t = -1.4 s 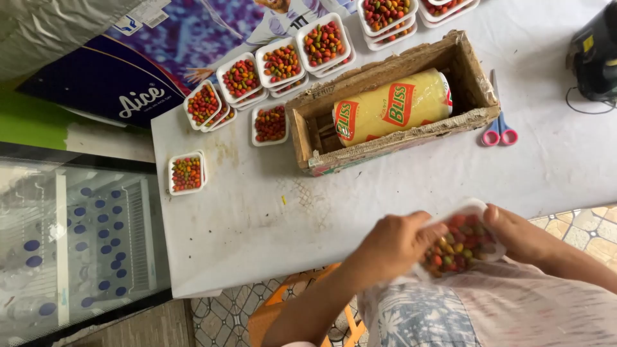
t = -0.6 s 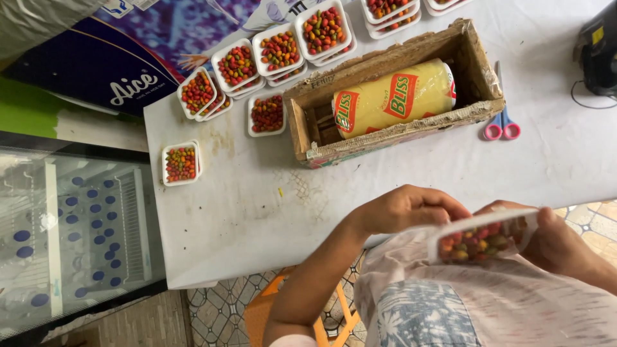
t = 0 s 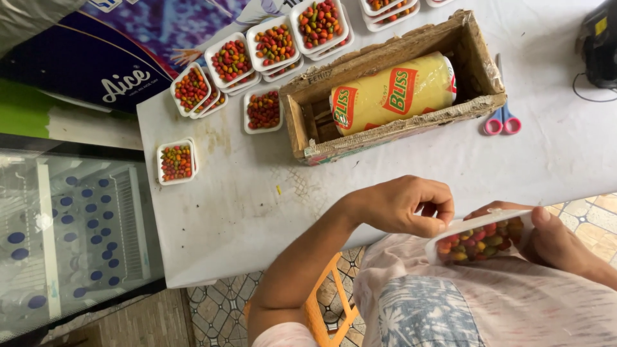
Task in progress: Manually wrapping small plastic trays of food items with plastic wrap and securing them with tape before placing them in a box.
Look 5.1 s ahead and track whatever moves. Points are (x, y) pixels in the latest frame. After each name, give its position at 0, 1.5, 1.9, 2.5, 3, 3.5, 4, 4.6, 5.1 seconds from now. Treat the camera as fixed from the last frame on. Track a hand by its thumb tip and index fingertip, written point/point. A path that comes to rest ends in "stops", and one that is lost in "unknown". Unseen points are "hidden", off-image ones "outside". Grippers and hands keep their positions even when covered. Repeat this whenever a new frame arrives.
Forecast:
white foam tray of chili peppers wrapped in plastic film: (479, 238) (464, 243) (466, 238) (464, 240) (463, 237) (471, 236) (466, 230) (472, 216) (460, 150)
left hand: (439, 227)/(437, 228) (469, 222)/(453, 218) (469, 195)/(456, 201) (474, 201)/(469, 208) (467, 203)/(479, 208) (454, 219)/(456, 214) (437, 195)/(432, 201) (442, 181)/(442, 160) (414, 107)/(432, 112)
right hand: (536, 211)/(465, 230) (502, 206)/(455, 221) (504, 201)/(462, 224) (501, 203)/(468, 233) (501, 200)/(462, 203) (511, 197)/(480, 209) (506, 190)/(479, 210) (515, 176)/(480, 199) (506, 111)/(472, 118)

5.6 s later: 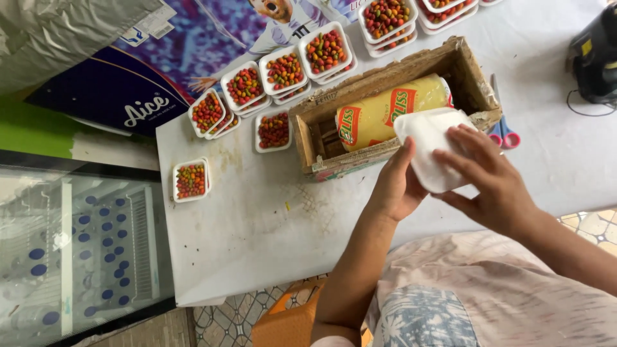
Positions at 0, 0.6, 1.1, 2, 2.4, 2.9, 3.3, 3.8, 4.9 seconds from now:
white foam tray of chili peppers wrapped in plastic film: (437, 149) (498, 156) (549, 153) (540, 154) (540, 154) (540, 154) (540, 154) (540, 154) (547, 153)
left hand: (410, 140)/(439, 129) (474, 150)/(484, 144) (514, 161)/(508, 152) (582, 92)/(572, 84) (577, 85)/(566, 79) (604, 78)/(594, 85) (577, 87)/(570, 90) (568, 110)/(556, 95) (557, 120)/(545, 109)
right hand: (436, 192)/(438, 155) (542, 160)/(524, 159) (594, 154)/(588, 151) (598, 69)/(598, 70) (611, 116)/(605, 124) (595, 130)/(588, 136) (580, 130)/(575, 136) (595, 151)/(591, 132) (573, 168)/(582, 170)

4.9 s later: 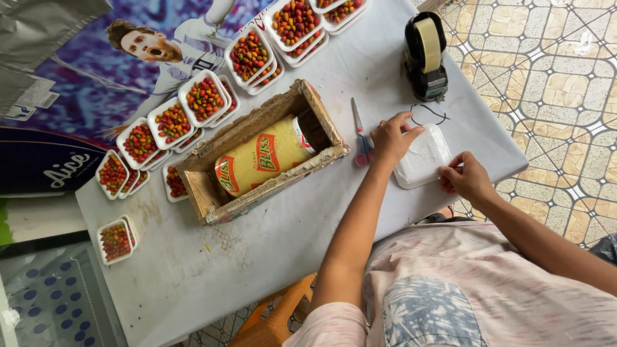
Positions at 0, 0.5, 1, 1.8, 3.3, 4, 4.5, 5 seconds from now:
left hand: (420, 128)/(412, 117) (418, 129)/(414, 128) (440, 145)/(418, 139) (433, 130)/(406, 132) (435, 83)/(429, 84) (432, 91)/(439, 91) (438, 91)/(432, 93) (407, 117)/(403, 108)
right hand: (441, 168)/(450, 166) (442, 170)/(451, 165) (446, 174)/(453, 166) (464, 174)/(468, 177) (434, 75)/(434, 79) (444, 127)/(444, 132) (438, 127)/(438, 131) (427, 148)/(426, 148)

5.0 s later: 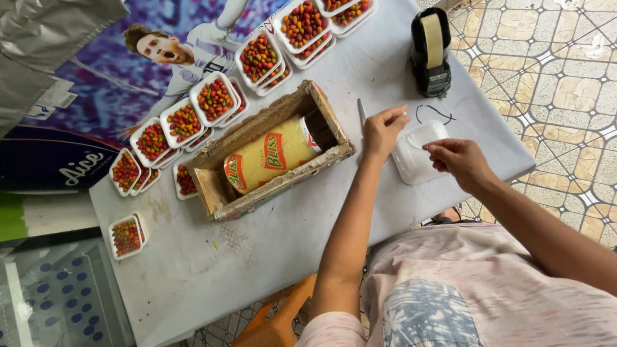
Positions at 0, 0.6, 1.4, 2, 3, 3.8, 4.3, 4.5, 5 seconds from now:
left hand: (410, 117)/(406, 108) (413, 138)/(411, 135) (413, 135)/(412, 132) (413, 137)/(414, 137) (416, 149)/(415, 131) (415, 145)/(412, 129) (452, 166)/(434, 127) (453, 158)/(430, 118) (438, 90)/(431, 79)
right hand: (429, 148)/(428, 148) (432, 177)/(440, 171) (427, 174)/(440, 172) (428, 177)/(440, 174) (429, 180)/(443, 175) (461, 165)/(458, 169) (469, 77)/(466, 79) (448, 64)/(446, 70) (439, 65)/(438, 72)

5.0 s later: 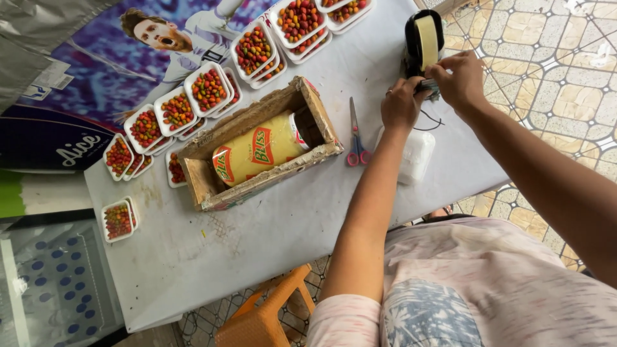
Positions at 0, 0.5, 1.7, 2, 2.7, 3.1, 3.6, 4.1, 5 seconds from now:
white foam tray of chili peppers wrapped in plastic film: (405, 156) (405, 156) (412, 150) (422, 147) (428, 140) (430, 136) (433, 128) (432, 127) (444, 143)
left hand: (428, 91)/(423, 79) (424, 92)/(425, 83) (385, 138)/(371, 140) (395, 136)/(394, 138) (367, 131)/(424, 120) (381, 119)/(419, 101) (392, 104)/(419, 90) (389, 112)/(411, 90) (393, 127)/(422, 105)
right hand: (428, 65)/(428, 72) (432, 92)/(426, 98) (447, 136)/(446, 141) (450, 136)/(457, 134) (461, 111)/(462, 108) (432, 139)/(430, 147) (417, 152)/(433, 157) (414, 150)/(442, 158) (417, 168)/(450, 150)

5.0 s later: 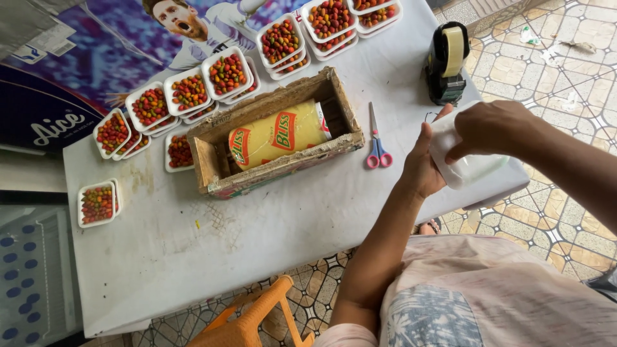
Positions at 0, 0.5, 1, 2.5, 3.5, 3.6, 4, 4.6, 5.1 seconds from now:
white foam tray of chili peppers wrapped in plastic film: (467, 146) (457, 137) (430, 132) (435, 164) (435, 164) (435, 164) (435, 164) (438, 170) (483, 197)
left hand: (425, 123)/(450, 107) (410, 117)/(435, 100) (396, 115)/(406, 102) (450, 110)/(438, 90) (447, 102)/(441, 97) (446, 103)/(440, 98) (434, 105)/(436, 93) (426, 148)/(411, 155) (453, 184)/(445, 183)
right hand: (445, 164)/(477, 150) (472, 135)/(507, 121) (429, 141)/(449, 134) (450, 80)/(453, 83) (449, 106)/(443, 112) (446, 106)/(442, 112) (442, 110)/(441, 112) (467, 155)/(470, 149) (497, 152)/(476, 152)

